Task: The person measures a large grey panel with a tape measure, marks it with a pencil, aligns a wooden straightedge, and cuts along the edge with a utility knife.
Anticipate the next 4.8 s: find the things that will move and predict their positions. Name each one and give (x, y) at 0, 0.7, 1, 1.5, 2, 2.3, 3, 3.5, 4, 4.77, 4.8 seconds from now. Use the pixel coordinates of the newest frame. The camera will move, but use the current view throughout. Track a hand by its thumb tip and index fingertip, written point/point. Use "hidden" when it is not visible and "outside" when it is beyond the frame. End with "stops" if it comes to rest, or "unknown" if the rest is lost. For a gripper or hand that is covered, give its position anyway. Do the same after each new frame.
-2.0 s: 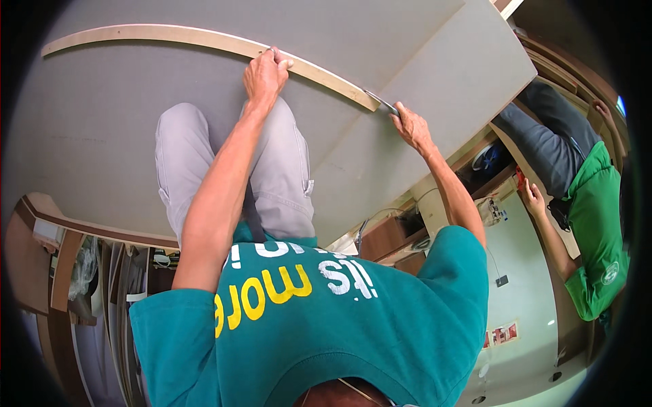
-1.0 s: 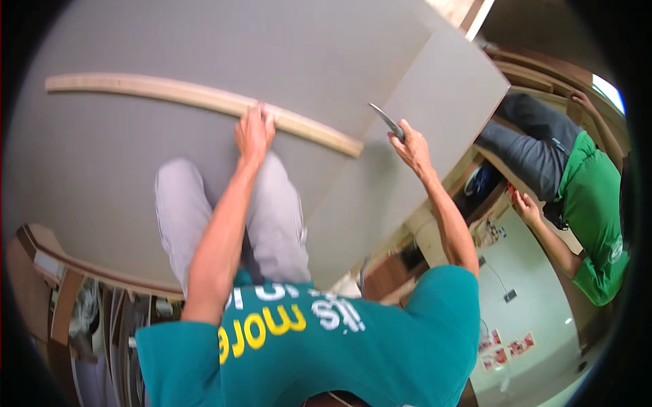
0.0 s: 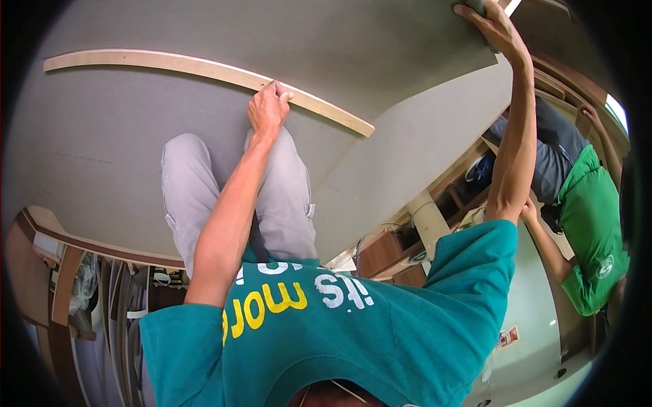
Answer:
long wooden straightedge: (224, 72) (223, 75) (221, 75) (217, 81) (218, 85) (218, 89) (247, 95) (335, 121) stops
grey utility knife: (477, 8) (438, 38) (424, 50) (339, 119) (335, 122) (329, 124) (325, 123) (344, 158) (340, 104) (336, 113) (336, 114)
grey laminate sheet piece: (250, 25) (253, 35) (335, 8) stops
left hand: (289, 93)/(279, 95) (287, 93)/(277, 95) (286, 94)/(276, 97) (274, 86)/(264, 89) (230, 55)/(235, 43) (218, 56)/(228, 44) (210, 57)/(222, 43) (327, 129)/(336, 129) (340, 114)/(333, 107) (331, 117)/(332, 109) (330, 117)/(331, 109)
right hand: (456, 7)/(461, 1) (463, 9)/(465, 2) (409, 58)/(411, 52) (326, 113)/(331, 118) (323, 116)/(327, 121) (316, 118)/(321, 123) (317, 117)/(321, 119) (345, 151)/(340, 154) (345, 130)/(340, 118) (342, 137)/(345, 137) (341, 137)/(344, 137)

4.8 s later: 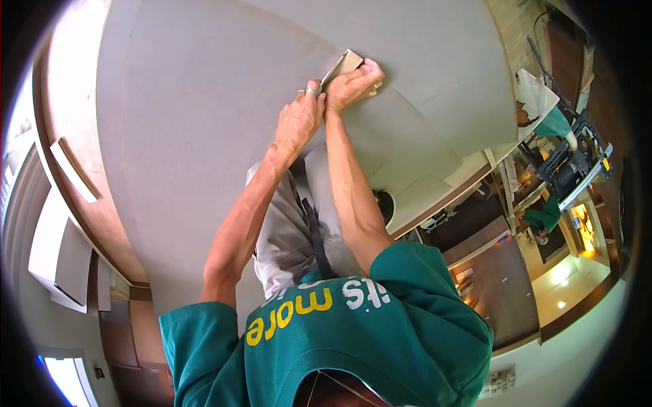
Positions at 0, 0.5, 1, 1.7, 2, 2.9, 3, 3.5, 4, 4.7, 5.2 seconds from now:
grey utility knife: (323, 84) (324, 82) (323, 82) (291, 123) (310, 88) (308, 96) (291, 122) (319, 87) (288, 122) (310, 91) (323, 88)
left hand: (322, 96)/(316, 87) (320, 93)/(313, 85) (320, 95)/(312, 84) (285, 135)/(279, 128) (307, 99)/(299, 91) (303, 111)/(295, 100) (288, 131)/(281, 121) (318, 97)/(309, 91) (288, 130)/(280, 123) (309, 102)/(300, 94) (319, 98)/(308, 94)

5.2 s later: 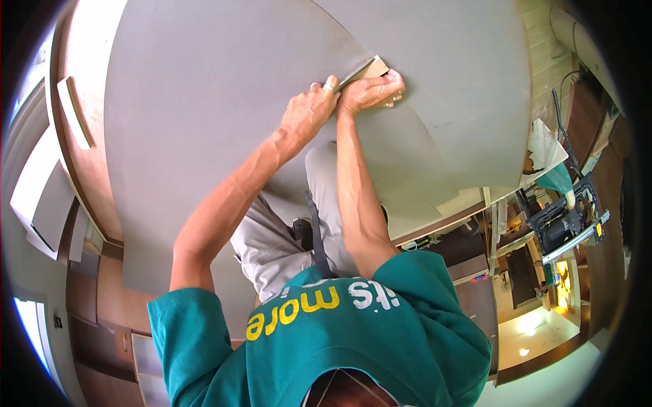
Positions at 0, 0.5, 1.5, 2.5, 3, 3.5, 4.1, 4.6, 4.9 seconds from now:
grey utility knife: (341, 84) (275, 147) (273, 226) (259, 230) (259, 230) (259, 230) (259, 230) (256, 228) (264, 231)
grey laminate sheet piece: (202, 94) (202, 94) (202, 94) (201, 127) (182, 165) (178, 147) (147, 200) stops
left hand: (334, 95)/(324, 88) (272, 161)/(266, 151) (275, 232)/(272, 232) (121, 206)/(115, 193) (135, 243)/(129, 235) (96, 198)/(83, 193) (271, 233)/(261, 229) (267, 214)/(251, 217) (273, 209)/(267, 209)
right hand: (386, 77)/(385, 72) (393, 75)/(396, 67) (151, 54)/(143, 34) (120, 93)/(111, 52) (134, 189)/(117, 165) unknown

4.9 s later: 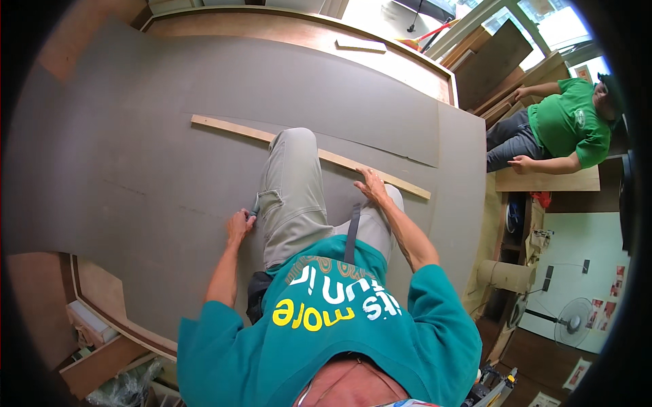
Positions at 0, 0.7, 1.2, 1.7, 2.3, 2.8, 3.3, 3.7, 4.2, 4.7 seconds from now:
grey utility knife: (254, 209) (222, 220) (222, 221) (225, 215) stops
yellow and black tape measure: hidden hidden hidden (358, 273) (360, 270) (364, 259) (382, 275) (358, 152) (297, 175) (316, 178)
left hand: (252, 220)/(244, 214) (232, 236)/(224, 240) (228, 236)/(222, 238) (214, 196)/(205, 193) (301, 163)/(302, 149) (298, 183)/(305, 168) (284, 165)/(290, 154) (316, 151)/(322, 147) (308, 176)/(308, 171) (325, 181)/(330, 178)
right hand: (355, 185)/(358, 168) (378, 174)/(381, 170) (339, 260)/(349, 255) (360, 260)/(360, 262) (374, 269)/(365, 261) (375, 265)/(363, 260) (395, 277)/(387, 269) (362, 145)/(362, 143) (304, 189)/(307, 168) (330, 183)/(331, 172)

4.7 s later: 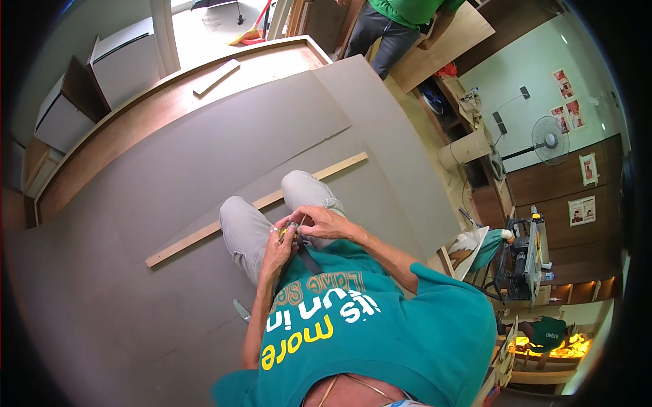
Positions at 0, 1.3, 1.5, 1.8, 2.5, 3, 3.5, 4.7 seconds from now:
yellow and black tape measure: (286, 233) (258, 211) (219, 182) (190, 189) (198, 173) (218, 155) (164, 148) (156, 158)
left hand: (294, 229)/(294, 221) (261, 201)/(263, 204) (218, 178)/(220, 178) (191, 182)/(192, 183) (201, 178)/(202, 181) (221, 158)/(222, 159) (160, 163)/(158, 168) (168, 149)/(161, 159)
right hand: (302, 229)/(293, 220) (296, 111)/(295, 110) (271, 110)/(270, 107) (244, 91)/(241, 84) (229, 109)/(228, 115) (287, 100)/(287, 104) (317, 84)/(317, 87) (316, 85)/(318, 89)

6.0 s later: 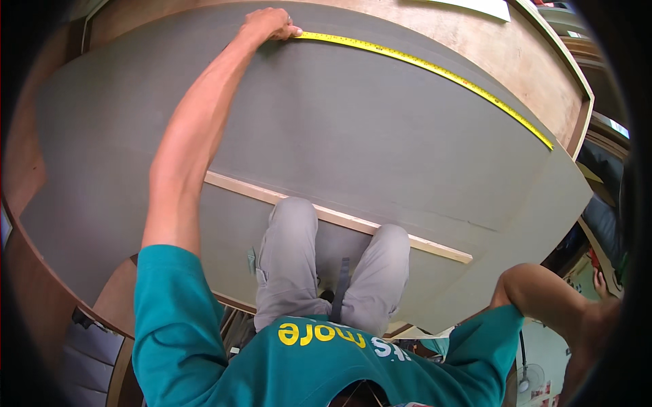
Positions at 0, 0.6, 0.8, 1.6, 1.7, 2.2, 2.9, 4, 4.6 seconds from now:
yellow and black tape measure: (279, 28) (281, 28) (284, 29) (284, 33) (284, 32) (285, 30) (286, 67) (272, 184) (273, 186)
yellow pencil: hidden (403, 40) (389, 37) (385, 40) (387, 41) (400, 46) (408, 248) (405, 231) (410, 233)
left hand: (299, 33)/(287, 31) (303, 32)/(288, 31) (305, 34)/(291, 30) (305, 36)/(290, 34) (304, 36)/(291, 34) (308, 34)/(292, 31) (308, 66)/(300, 67) (280, 183)/(276, 174) (281, 187)/(275, 177)
right hand: (533, 403)/(542, 401) (381, 36)/(380, 36) (370, 37)/(373, 38) (367, 39)/(372, 41) (367, 39)/(373, 41) (378, 43)/(382, 47) (401, 237)/(399, 234) (405, 231)/(406, 225) (408, 233)/(409, 226)

